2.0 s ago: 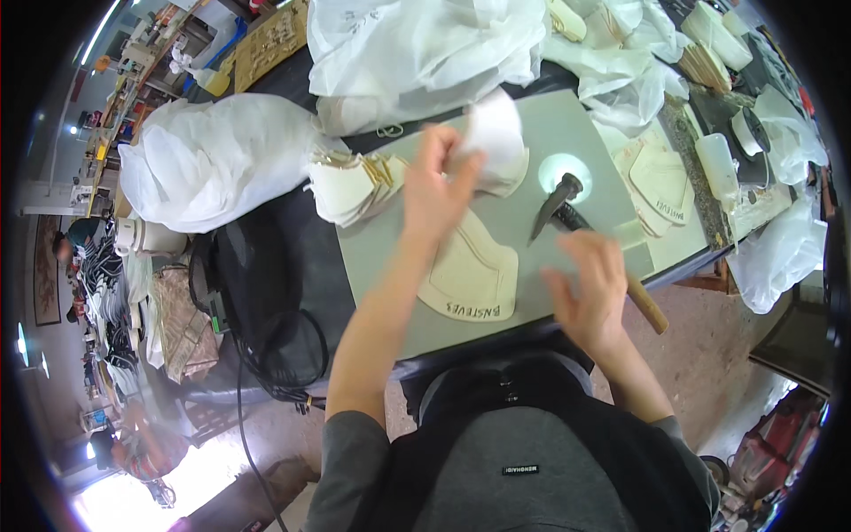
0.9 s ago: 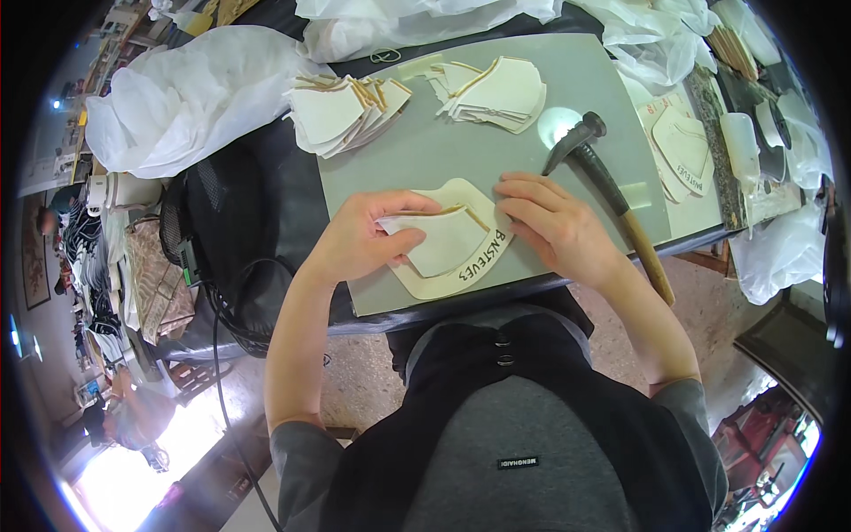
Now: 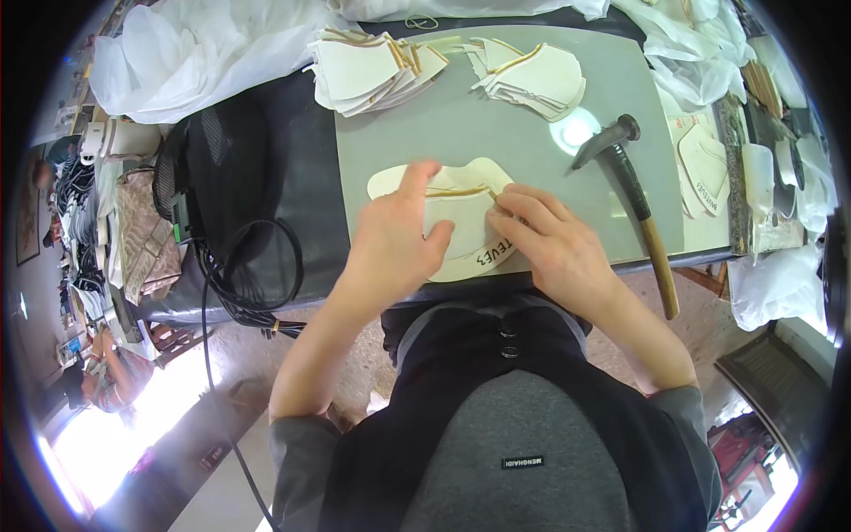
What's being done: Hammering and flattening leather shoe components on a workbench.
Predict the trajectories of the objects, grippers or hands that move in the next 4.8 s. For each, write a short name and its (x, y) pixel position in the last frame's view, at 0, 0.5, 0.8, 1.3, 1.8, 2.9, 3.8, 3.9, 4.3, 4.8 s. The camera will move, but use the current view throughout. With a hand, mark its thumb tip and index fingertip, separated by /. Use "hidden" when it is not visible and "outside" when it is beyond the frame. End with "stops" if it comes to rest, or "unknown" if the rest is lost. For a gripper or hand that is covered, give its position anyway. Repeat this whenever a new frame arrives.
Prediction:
hammer with wooden handle: (632, 190) (632, 190) (632, 190) (632, 190) (634, 184) (529, 212) (516, 216) (514, 218) (503, 211) (510, 203)
left hand: (446, 227)/(433, 172) (449, 219)/(459, 188) (456, 216)/(468, 201) (452, 227)/(475, 206) (456, 228)/(469, 198) (448, 224)/(459, 204) (437, 221)/(446, 202) (434, 222)/(441, 201) (432, 222)/(438, 203) (423, 223)/(425, 204)
right hand: (531, 241)/(499, 216) (525, 236)/(492, 199) (522, 235)/(497, 200) (523, 234)/(496, 199) (635, 183)/(639, 149) (528, 223)/(554, 214) (507, 232)/(536, 220) (508, 232)/(536, 222) (500, 226)/(525, 211) (500, 219)/(526, 209)

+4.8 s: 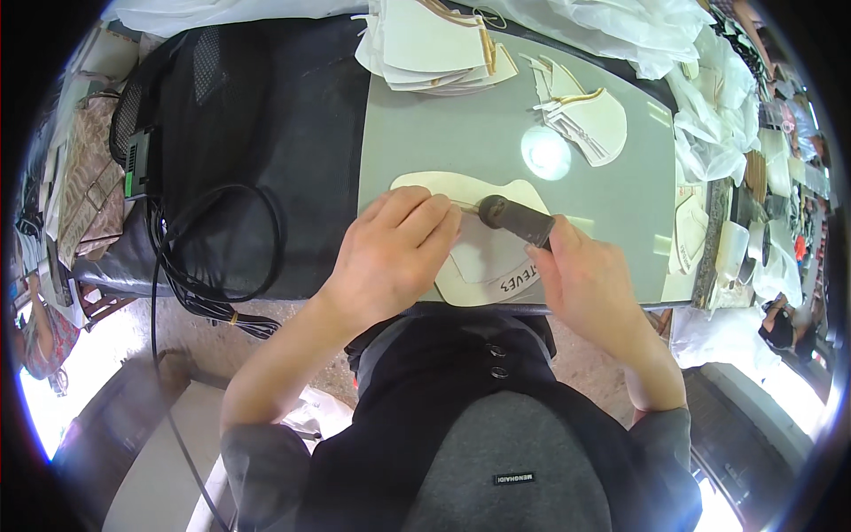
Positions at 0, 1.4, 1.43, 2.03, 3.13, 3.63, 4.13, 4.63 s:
hammer with wooden handle: (537, 234) (530, 225) (537, 225) (514, 222) (576, 198) (549, 263) (543, 271) (540, 245)
white leather piece with tan edge: (481, 241) (479, 241) (479, 241) (476, 239) (472, 239) (464, 238) (453, 240) (456, 233)
left hand: (441, 233)/(454, 215) (445, 240)/(450, 214) (446, 241)/(450, 214) (437, 240)/(441, 213) (436, 232)/(416, 214) (427, 209)/(427, 187) (448, 189)/(436, 173) (426, 182)/(427, 169)
right hand: (529, 249)/(554, 245) (516, 242)/(544, 235) (516, 241)/(545, 235) (505, 239)/(538, 235) (545, 225)/(570, 220) (543, 275)/(569, 269) (535, 282)/(563, 276) (544, 260)/(563, 249)

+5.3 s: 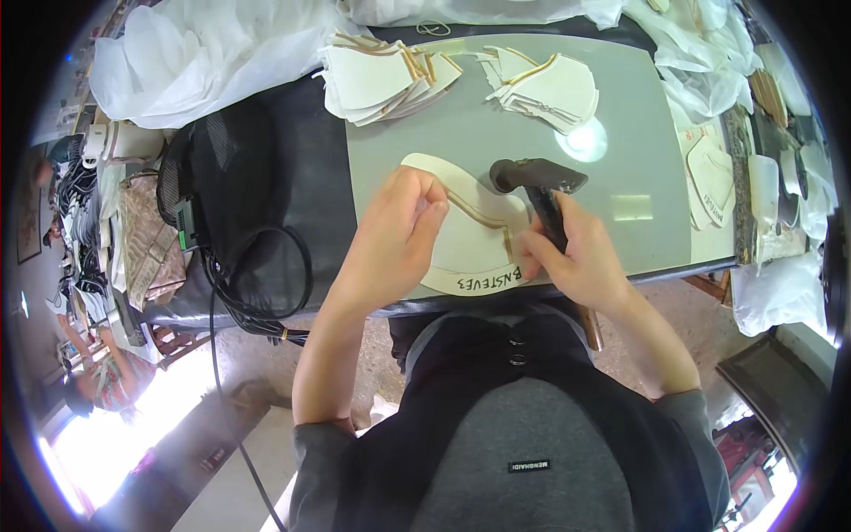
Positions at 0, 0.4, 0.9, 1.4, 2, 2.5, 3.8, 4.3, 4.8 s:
hammer with wooden handle: (549, 217) (548, 220) (549, 222) (546, 223) (542, 218) (589, 214) (589, 233) (601, 214) (593, 212)
cream template marked BNSTEVE3: (465, 230) (465, 230) (465, 230) (465, 230) (465, 230) (465, 230) (465, 230) (507, 234) (510, 233)
white leather piece with tan edge: (465, 235) (462, 234) (464, 225) (462, 230) (366, 85) stops
white leather piece with tan edge: (558, 88) (558, 88) (558, 88) (558, 88) (558, 88) (566, 87) (501, 230) (512, 233) (511, 232)
left hand: (436, 205)/(434, 203) (418, 195)/(416, 182) (420, 184)/(414, 171) (450, 205)/(447, 176) (331, 58)/(309, 26) (552, 105)/(535, 78) (476, 226)/(475, 202) (505, 226)/(512, 205) (501, 222)/(506, 199)
right hand: (527, 236)/(535, 227) (524, 237)/(534, 227) (524, 236)/(530, 213) (522, 241)/(530, 217) (520, 233)/(534, 222) (561, 216)/(563, 219) (568, 241)/(572, 243) (579, 219)/(588, 219) (571, 221)/(585, 214)

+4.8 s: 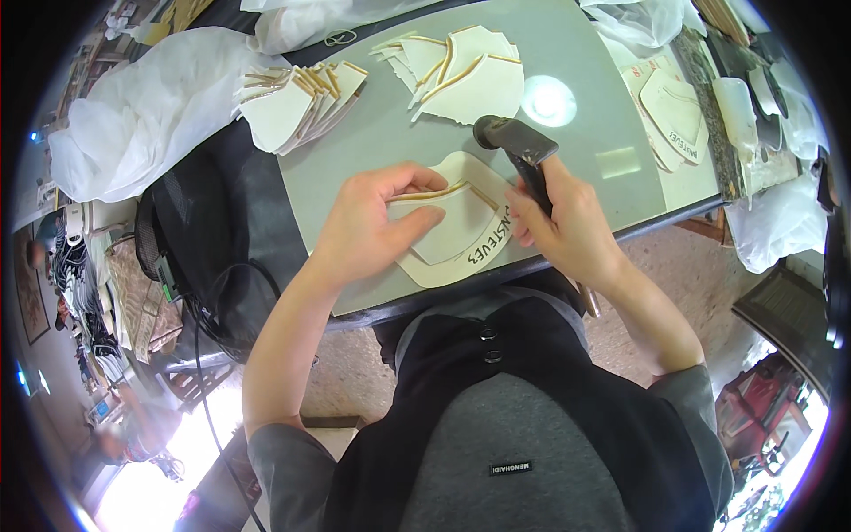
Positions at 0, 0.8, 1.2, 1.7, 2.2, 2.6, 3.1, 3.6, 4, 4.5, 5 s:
hammer with wooden handle: (535, 180) (502, 178) (540, 177) (541, 228) (554, 213) (551, 193) (548, 191) (540, 210) (539, 215) (529, 212) (517, 219)
left hand: (434, 214)/(437, 189) (421, 223)/(401, 187) (423, 228)/(410, 190) (426, 230)/(419, 196) (430, 230)/(426, 201) (449, 222)/(437, 204) (450, 228)/(448, 222) (455, 217)/(451, 211) (444, 221)/(461, 209) (441, 226)/(458, 209) (429, 233)/(451, 211)
right hand: (511, 195)/(527, 184) (480, 219)/(518, 184) (509, 206)/(539, 180) (535, 243)/(569, 227) (545, 232)/(579, 219) (522, 245)/(559, 198) (521, 245)/(556, 192) (531, 232)/(567, 218) (531, 234)/(567, 227) (517, 224)/(557, 212) (511, 227)/(553, 218)

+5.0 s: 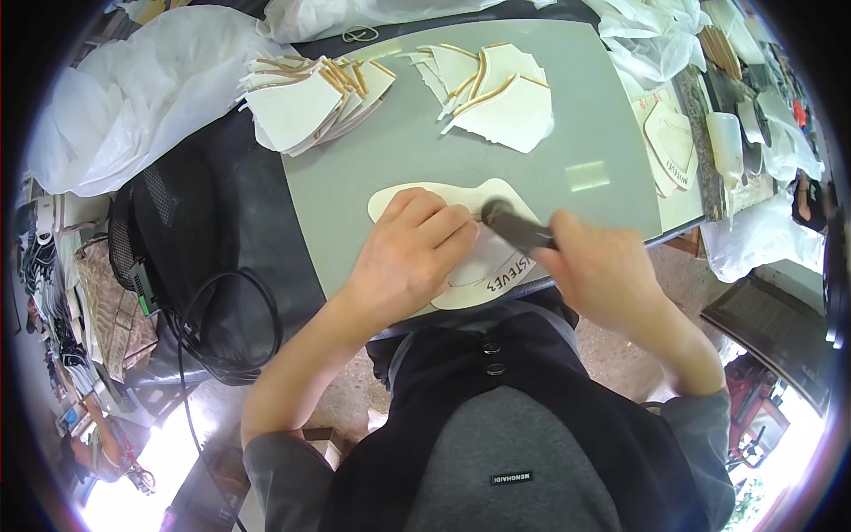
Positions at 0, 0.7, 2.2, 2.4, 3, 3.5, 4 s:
hammer with wooden handle: (539, 239) (533, 230) (503, 250) (508, 247) (492, 241) (489, 233) (477, 230)
left hand: (445, 250)/(472, 229) (433, 250)/(456, 223) (424, 263)/(427, 230) (428, 253)/(429, 230) (435, 270)/(425, 240) (435, 273)/(423, 243) (432, 270)/(419, 248)
right hand: (535, 248)/(571, 240) (525, 251)/(560, 243) (497, 262)/(535, 255) (494, 257)/(532, 250) (483, 254)/(524, 252) (476, 252)/(516, 249) (474, 251)/(515, 247)

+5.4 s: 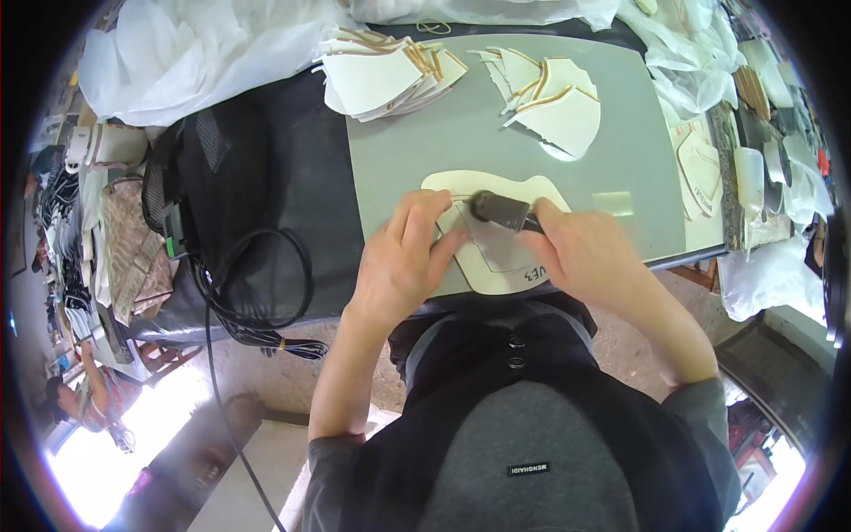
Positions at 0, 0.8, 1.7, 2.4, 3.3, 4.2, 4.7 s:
hammer with wooden handle: (524, 219) (548, 188) (508, 192) (576, 182) (574, 179) (624, 168) (598, 193)
white leather piece with tan edge: (497, 234) (498, 233) (496, 233) (503, 228) (403, 76) (394, 61) (394, 61)
white leather piece with tan edge: (564, 121) (564, 121) (564, 121) (564, 121) (564, 121) (551, 183) (499, 226)
left hand: (455, 237)/(444, 199) (460, 196)/(455, 197) (460, 241)/(457, 226) (447, 199)/(442, 193) (363, 76)/(333, 30) (535, 196)/(540, 166) (491, 225)/(471, 182)
right hand: (525, 234)/(561, 229) (541, 195)/(547, 224) (510, 212)/(542, 202) (562, 187)/(564, 208) (559, 186)/(564, 207) (586, 187)/(601, 175) (583, 201)/(581, 207)

